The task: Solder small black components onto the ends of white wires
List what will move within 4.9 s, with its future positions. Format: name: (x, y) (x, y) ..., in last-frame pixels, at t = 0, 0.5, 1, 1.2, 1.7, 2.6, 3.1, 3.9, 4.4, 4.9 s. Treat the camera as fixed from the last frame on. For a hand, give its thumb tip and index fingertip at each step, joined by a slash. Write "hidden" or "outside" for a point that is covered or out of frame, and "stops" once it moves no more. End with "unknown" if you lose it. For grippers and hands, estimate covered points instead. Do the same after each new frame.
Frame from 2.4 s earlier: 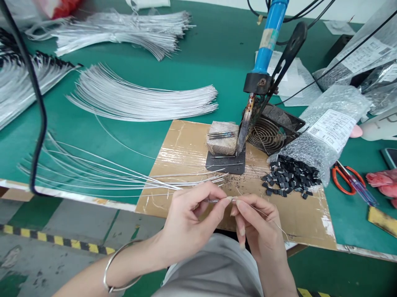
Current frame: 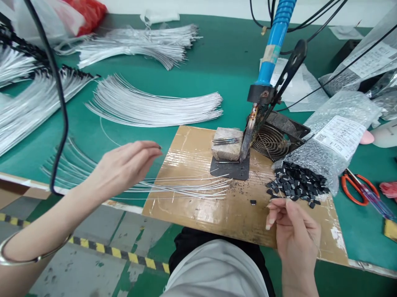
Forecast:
pair of white wires: hidden hidden (147, 125) (143, 147) (137, 147) (154, 176) stops
thin solder wire: (299, 217) (297, 217) (296, 216) (296, 215) (291, 219) (268, 221) stops
left hand: (157, 155)/(163, 154) (195, 129)/(192, 120) (188, 116)/(188, 119) (183, 114)/(181, 117) (188, 155)/(183, 159) (209, 198)/(205, 204) (231, 203)/(232, 216) (233, 202)/(231, 213) (232, 204)/(231, 216) (232, 204)/(230, 217)
right hand: (288, 204)/(276, 203) (286, 202)/(274, 201) (285, 201)/(274, 201) (286, 202)/(274, 202) (276, 204)/(267, 204) (240, 206)/(240, 217) (249, 204)/(242, 212) (243, 207)/(239, 207) (245, 209)/(241, 210) (247, 208)/(240, 211)

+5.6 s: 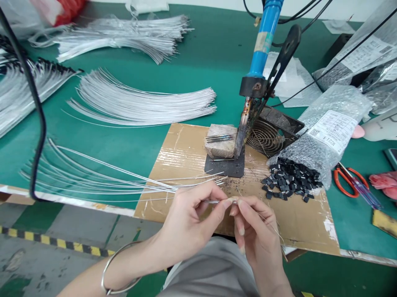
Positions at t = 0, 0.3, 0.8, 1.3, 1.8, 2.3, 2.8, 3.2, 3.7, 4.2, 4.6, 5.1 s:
pair of white wires: (143, 177) (142, 177) (142, 177) (141, 180) (142, 182) (141, 178) (142, 179) (141, 179) (142, 179) (141, 180) (140, 180) (133, 182)
thin solder wire: (263, 219) (263, 219) (263, 220) (264, 216) (261, 218) (264, 215) (263, 215) (263, 218) (263, 218) (262, 220) (262, 219) (296, 209)
left hand: (228, 198)/(227, 212) (227, 199)/(227, 212) (225, 200)/(226, 212) (227, 197)/(224, 208) (225, 198)/(225, 210) (223, 202)/(224, 213) (224, 199)/(226, 208) (223, 200)/(226, 210) (223, 200)/(226, 210) (222, 201)/(226, 210) (222, 198)/(226, 206) (208, 182)/(212, 184)
right hand: (241, 202)/(234, 205) (241, 202)/(234, 207) (240, 202)/(233, 205) (246, 200)/(235, 197) (236, 204)/(232, 202) (239, 205)/(235, 210) (239, 203)/(233, 204) (239, 204)/(233, 205) (240, 203)/(233, 205) (240, 203)/(233, 205) (244, 201)/(235, 198) (295, 197)/(280, 192)

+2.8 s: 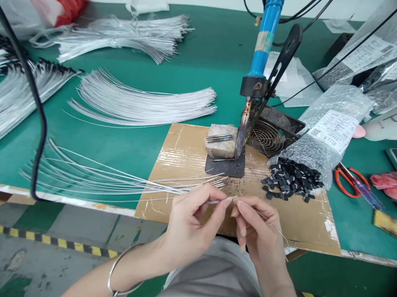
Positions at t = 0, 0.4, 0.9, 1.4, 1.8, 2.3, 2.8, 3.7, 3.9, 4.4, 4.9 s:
pair of white wires: (143, 179) (142, 179) (142, 180) (142, 180) (141, 180) (134, 182) hidden hidden hidden hidden hidden
pair of white wires: hidden hidden hidden hidden hidden hidden hidden (131, 115) (130, 115) (131, 118) (126, 125)
thin solder wire: (264, 215) (264, 218) (264, 218) (263, 220) (263, 219) (297, 209) stops
left hand: (224, 199)/(227, 209) (224, 200)/(227, 210) (224, 201)/(227, 210) (223, 202)/(227, 210) (223, 198)/(226, 207) (209, 182)/(212, 184) (184, 123)/(185, 121) (172, 109)/(173, 113) (171, 110)/(174, 113) (174, 114)/(176, 116) (172, 114)/(171, 119)
right hand: (239, 203)/(234, 204) (240, 204)/(233, 205) (240, 203)/(234, 206) (240, 203)/(234, 205) (244, 201)/(235, 199) (295, 197)/(281, 192) (291, 198)/(277, 196) (286, 200)/(276, 199) stops

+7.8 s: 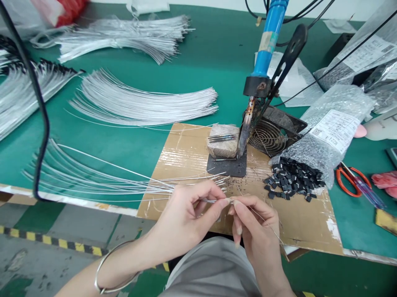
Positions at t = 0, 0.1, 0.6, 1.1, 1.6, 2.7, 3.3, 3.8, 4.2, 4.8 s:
pair of white wires: (144, 176) (144, 176) (145, 177) (144, 178) (144, 182) (144, 178) (143, 179) (136, 182) hidden hidden
thin solder wire: (262, 218) (262, 218) (264, 217) (264, 218) (265, 217) (264, 213) (262, 219) (298, 209) stops
left hand: (225, 200)/(223, 210) (226, 201)/(223, 211) (228, 200)/(225, 212) (228, 199)/(227, 209) (229, 196)/(227, 206) (227, 197)/(227, 205) (226, 197)/(228, 205) (210, 185)/(214, 185) (189, 142)/(189, 134) (187, 117)/(187, 123)
right hand: (235, 204)/(231, 205) (236, 204)/(232, 205) (238, 203)/(232, 206) (239, 201)/(232, 203) (243, 199)/(233, 196) (240, 199)/(235, 202) (244, 201)/(234, 200) (302, 197)/(287, 191) (299, 200)/(283, 195) (291, 196)/(279, 195)

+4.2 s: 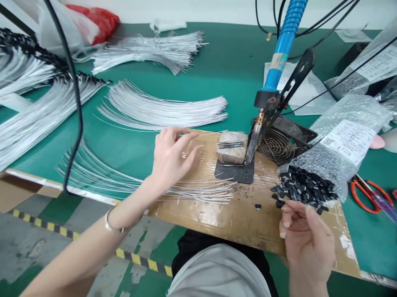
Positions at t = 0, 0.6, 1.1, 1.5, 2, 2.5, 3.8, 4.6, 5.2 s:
pair of white wires: hidden (160, 129) (155, 135) (169, 174) (166, 181) (158, 179) stops
thin solder wire: (306, 221) (308, 221) (304, 222) (269, 234) (270, 231) (271, 224) stops
left hand: (200, 148)/(200, 141) (198, 124)/(198, 129) (189, 136)/(187, 142) (203, 196)/(195, 210) (206, 205)/(203, 215) (233, 209)/(231, 222) (234, 208)/(230, 221) (238, 205)/(234, 216) (237, 203)/(235, 215)
right hand: (308, 211)/(292, 205) (301, 207)/(287, 205) (292, 207)/(281, 207) (239, 221)/(238, 224) (241, 215)/(242, 229) (252, 207)/(247, 218) (244, 211)/(240, 214) (248, 209)/(241, 209) (245, 209)/(239, 206)

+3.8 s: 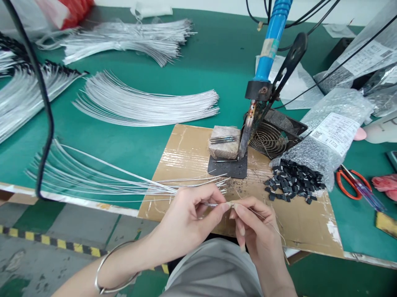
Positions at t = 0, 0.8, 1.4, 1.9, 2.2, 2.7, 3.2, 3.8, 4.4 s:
thin solder wire: (262, 218) (265, 219) (264, 218) (265, 218) (267, 216) (263, 221) (276, 214) (302, 209) (303, 210)
left hand: (228, 204)/(224, 216) (231, 200)/(227, 212) (230, 198)/(229, 210) (228, 201)/(226, 212) (227, 201)/(225, 213) (226, 199)/(226, 211) (216, 194)/(223, 198) (187, 145)/(190, 143) (179, 112)/(178, 115)
right hand: (237, 205)/(233, 209) (241, 203)/(234, 204) (239, 203)/(233, 201) (239, 204)/(234, 206) (240, 205)/(234, 209) (239, 203)/(233, 202) (278, 198)/(261, 192) (301, 199)/(286, 194) (296, 199)/(283, 197)

